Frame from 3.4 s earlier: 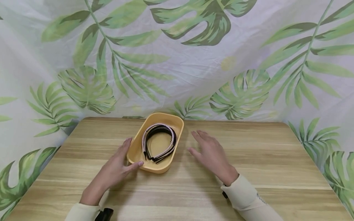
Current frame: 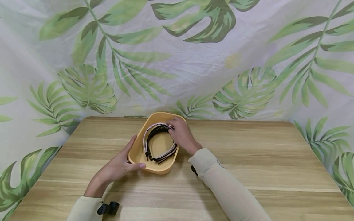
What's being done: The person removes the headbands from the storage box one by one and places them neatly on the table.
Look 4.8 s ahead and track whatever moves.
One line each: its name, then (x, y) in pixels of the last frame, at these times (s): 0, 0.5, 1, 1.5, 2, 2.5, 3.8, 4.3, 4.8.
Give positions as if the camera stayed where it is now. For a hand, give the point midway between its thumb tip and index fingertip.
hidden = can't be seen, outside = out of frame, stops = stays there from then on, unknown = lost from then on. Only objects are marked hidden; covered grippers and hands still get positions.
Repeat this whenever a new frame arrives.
pink headband with black tips: (160, 140) (160, 139) (162, 138) (164, 136) (173, 133) (183, 132) (205, 131) stops
right hand: (161, 126) (161, 125) (162, 124) (165, 121) (174, 119) (183, 117) (202, 117) (201, 117) (199, 117)

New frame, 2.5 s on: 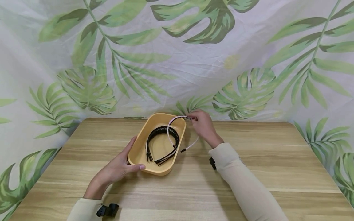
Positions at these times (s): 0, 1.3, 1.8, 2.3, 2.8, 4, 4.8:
pink headband with black tips: (183, 133) (205, 132) (204, 131) (203, 132) stops
right hand: (182, 118) (202, 118) (201, 118) (199, 118) stops

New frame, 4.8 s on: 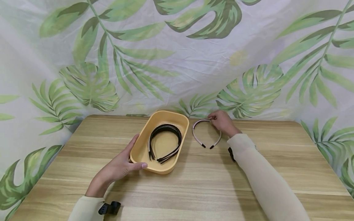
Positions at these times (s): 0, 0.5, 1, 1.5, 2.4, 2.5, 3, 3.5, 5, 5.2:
right hand: (203, 119) (204, 119) (202, 122) (197, 122) (181, 125) (178, 125) (169, 126) (165, 125) stops

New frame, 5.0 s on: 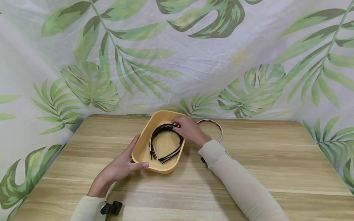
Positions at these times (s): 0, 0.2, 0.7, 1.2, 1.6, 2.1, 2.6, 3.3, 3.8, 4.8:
black toothed headband: (166, 141) (167, 141) (167, 141) (167, 140) (167, 140) (167, 138) (170, 134) (181, 132) (195, 132) (219, 133)
right hand: (166, 127) (166, 126) (166, 126) (166, 125) (166, 125) (166, 123) (169, 118) (180, 115) (193, 115) (215, 116)

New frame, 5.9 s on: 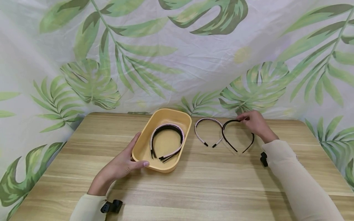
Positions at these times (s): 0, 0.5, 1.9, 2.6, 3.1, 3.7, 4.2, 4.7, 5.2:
right hand: (232, 120) (234, 121) (233, 121) (233, 120) (233, 119) (231, 119) (224, 119) (215, 118) (206, 119)

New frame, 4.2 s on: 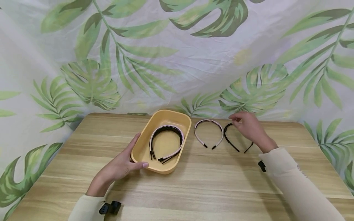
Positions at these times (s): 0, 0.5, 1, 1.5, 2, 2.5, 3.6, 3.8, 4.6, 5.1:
right hand: (223, 120) (214, 120) (206, 120) (199, 120) (189, 120) (179, 123) (169, 125) (167, 125) stops

